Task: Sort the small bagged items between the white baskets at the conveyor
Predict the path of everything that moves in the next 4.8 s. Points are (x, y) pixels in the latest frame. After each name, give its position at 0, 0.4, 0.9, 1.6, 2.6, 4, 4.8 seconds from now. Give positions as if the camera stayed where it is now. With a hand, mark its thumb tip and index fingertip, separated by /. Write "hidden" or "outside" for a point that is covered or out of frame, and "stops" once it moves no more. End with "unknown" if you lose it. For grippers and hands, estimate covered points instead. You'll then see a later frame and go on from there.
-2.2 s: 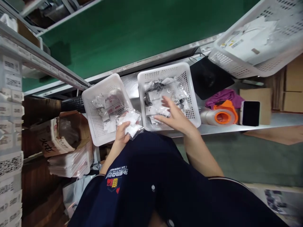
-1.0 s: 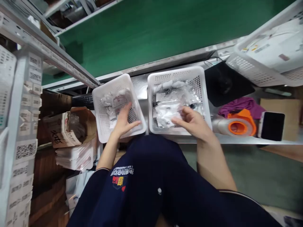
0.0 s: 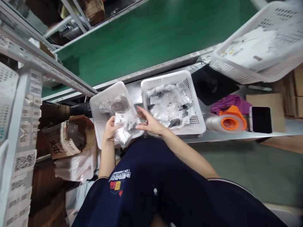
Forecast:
clear bag of white parts: (123, 134) (132, 147) (138, 148) (135, 137) hidden hidden hidden
clear bag of white parts: (129, 120) (140, 131) (177, 135) hidden hidden hidden hidden
bunch of clear bags with white parts: hidden hidden hidden hidden hidden (143, 136) (165, 123)
left hand: (123, 125)/(118, 121) (135, 138)/(134, 127) (136, 141)/(136, 135) (134, 127)/(134, 120) (119, 108)/(109, 97) (136, 125)/(148, 125) (155, 131)/(150, 126)
right hand: (135, 129)/(135, 107) (139, 136)/(137, 116) (170, 129)/(168, 117) (139, 144)/(133, 135) (171, 117)/(187, 97) (142, 135)/(138, 125) (170, 119)/(176, 110)

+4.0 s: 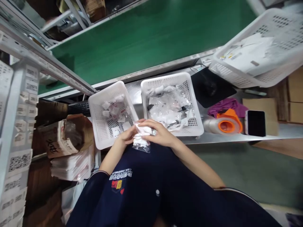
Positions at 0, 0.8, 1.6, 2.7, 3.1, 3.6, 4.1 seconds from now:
bunch of clear bags with white parts: (143, 137) (165, 125) hidden hidden hidden hidden hidden
white perforated basket: (113, 113) (113, 113) hidden (106, 122) (106, 120) (111, 118) (112, 119)
left hand: (136, 126)/(147, 126) (155, 133)/(149, 128) unknown
right hand: (142, 136)/(138, 126) (171, 122)/(177, 112) (123, 133)/(121, 132) (131, 123)/(127, 121) (135, 109)/(126, 101) (127, 97)/(123, 97) (105, 116)/(108, 110)

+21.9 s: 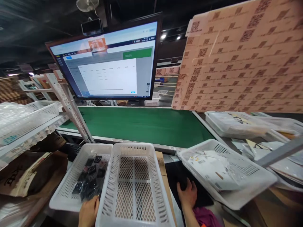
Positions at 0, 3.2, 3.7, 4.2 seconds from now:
clear bag with black part: (84, 179) (90, 168) (91, 169) hidden
left hand: (96, 199)/(100, 201) (88, 171)/(88, 166) (86, 168)/(86, 166) unknown

